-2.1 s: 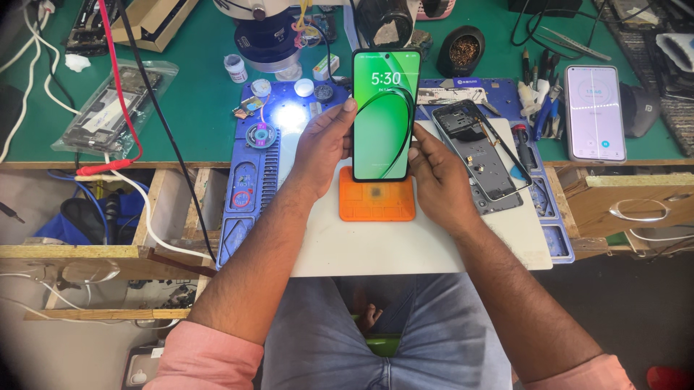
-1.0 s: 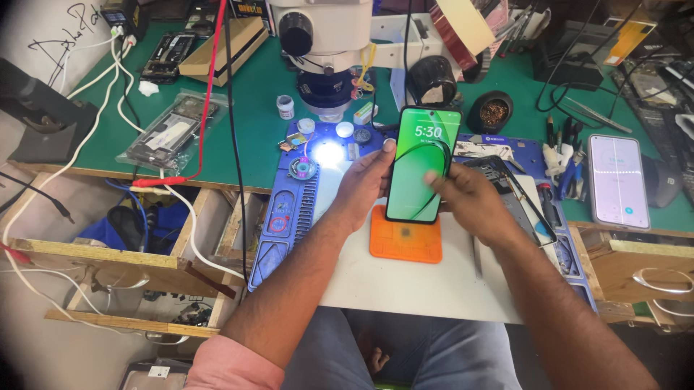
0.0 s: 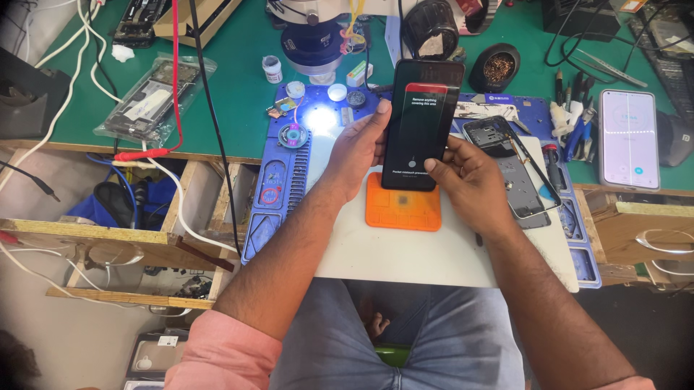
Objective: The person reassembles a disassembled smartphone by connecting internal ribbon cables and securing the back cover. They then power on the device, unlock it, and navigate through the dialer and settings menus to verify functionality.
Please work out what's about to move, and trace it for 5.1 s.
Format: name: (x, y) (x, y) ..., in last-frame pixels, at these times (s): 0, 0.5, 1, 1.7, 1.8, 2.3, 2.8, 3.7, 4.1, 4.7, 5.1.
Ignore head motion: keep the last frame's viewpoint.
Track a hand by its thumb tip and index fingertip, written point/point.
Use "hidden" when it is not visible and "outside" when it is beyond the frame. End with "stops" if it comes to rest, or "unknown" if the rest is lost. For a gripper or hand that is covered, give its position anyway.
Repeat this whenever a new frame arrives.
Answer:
black-framed smartphone: (421, 126) (419, 123) (417, 122) (421, 135) (420, 135) (415, 138) (419, 140) (414, 136) stops
left hand: (382, 104)/(407, 124) (385, 102)/(413, 127) (375, 96)/(436, 108) (388, 100)/(439, 111) (384, 104)/(439, 112) (376, 98)/(442, 110) (382, 99)/(439, 110) (376, 98)/(437, 105) (378, 99)/(442, 112) (381, 99)/(441, 108) (383, 98)/(437, 105)
right hand: (429, 163)/(427, 139) (434, 129)/(428, 143) (444, 144)/(431, 123) (428, 139)/(429, 158) (438, 126)/(434, 160) (420, 201)/(430, 163) (421, 180)/(429, 136) (406, 250)/(411, 213) (415, 207)/(429, 162) (406, 216)/(435, 153) (411, 210)/(451, 142)

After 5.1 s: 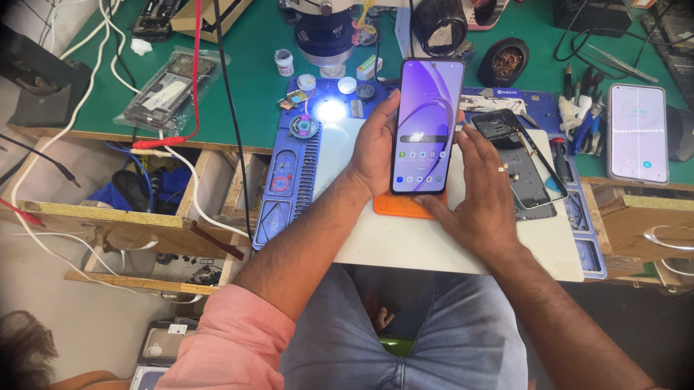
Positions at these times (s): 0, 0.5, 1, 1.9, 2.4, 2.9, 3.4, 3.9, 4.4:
right hand: (420, 202)/(461, 135) (396, 231)/(402, 183) (402, 223)/(416, 179) (421, 204)/(458, 145) (422, 203)/(462, 143) (420, 202)/(462, 141) (420, 202)/(458, 144) (417, 219)/(432, 188) (418, 215)/(434, 192)

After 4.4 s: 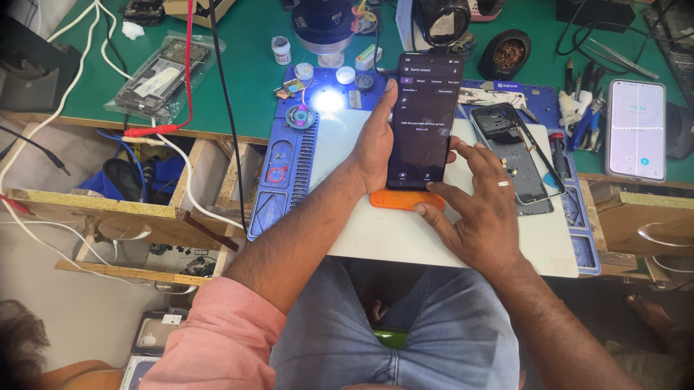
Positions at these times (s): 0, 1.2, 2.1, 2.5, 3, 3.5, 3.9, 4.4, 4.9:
right hand: (416, 212)/(432, 189) (411, 209)/(430, 173) (415, 191)/(437, 158) (412, 188)/(446, 142) (411, 194)/(439, 152) (398, 204)/(420, 157) (391, 209)/(410, 159) (410, 190)/(430, 160) (414, 174)/(451, 127)

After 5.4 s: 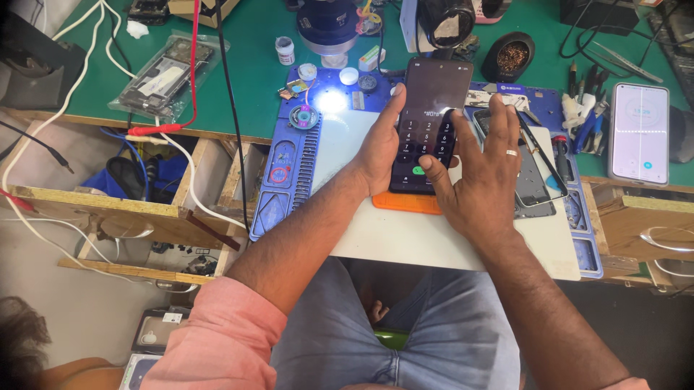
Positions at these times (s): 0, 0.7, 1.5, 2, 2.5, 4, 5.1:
right hand: (420, 163)/(456, 117) (420, 166)/(463, 117) (416, 187)/(436, 160) (415, 181)/(444, 140) (425, 181)/(446, 160) (431, 178)/(452, 144) (424, 200)/(445, 163)

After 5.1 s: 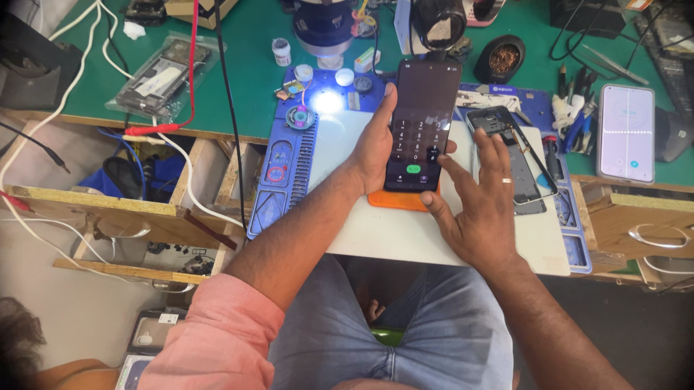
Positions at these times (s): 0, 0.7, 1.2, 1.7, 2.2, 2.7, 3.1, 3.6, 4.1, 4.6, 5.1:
right hand: (421, 197)/(442, 161) (415, 214)/(428, 194) (415, 217)/(427, 194) (421, 201)/(440, 165) (427, 147)/(452, 110) (437, 153)/(465, 117) (434, 144)/(466, 119) (428, 163)/(462, 124) (441, 164)/(461, 127) (440, 171)/(433, 149) (451, 163)/(466, 125)

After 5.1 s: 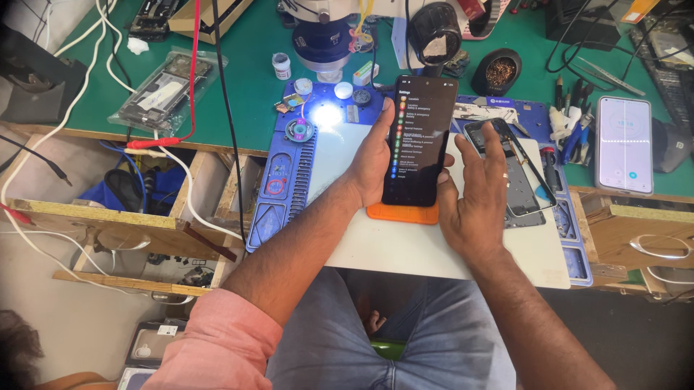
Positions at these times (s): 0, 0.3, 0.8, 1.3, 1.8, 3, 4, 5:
right hand: (447, 177)/(461, 139) (437, 180)/(464, 139) (422, 192)/(461, 139) (421, 186)/(446, 150) (444, 183)/(440, 165) (451, 188)/(430, 172) (446, 182)/(434, 169) (440, 181)/(434, 165)

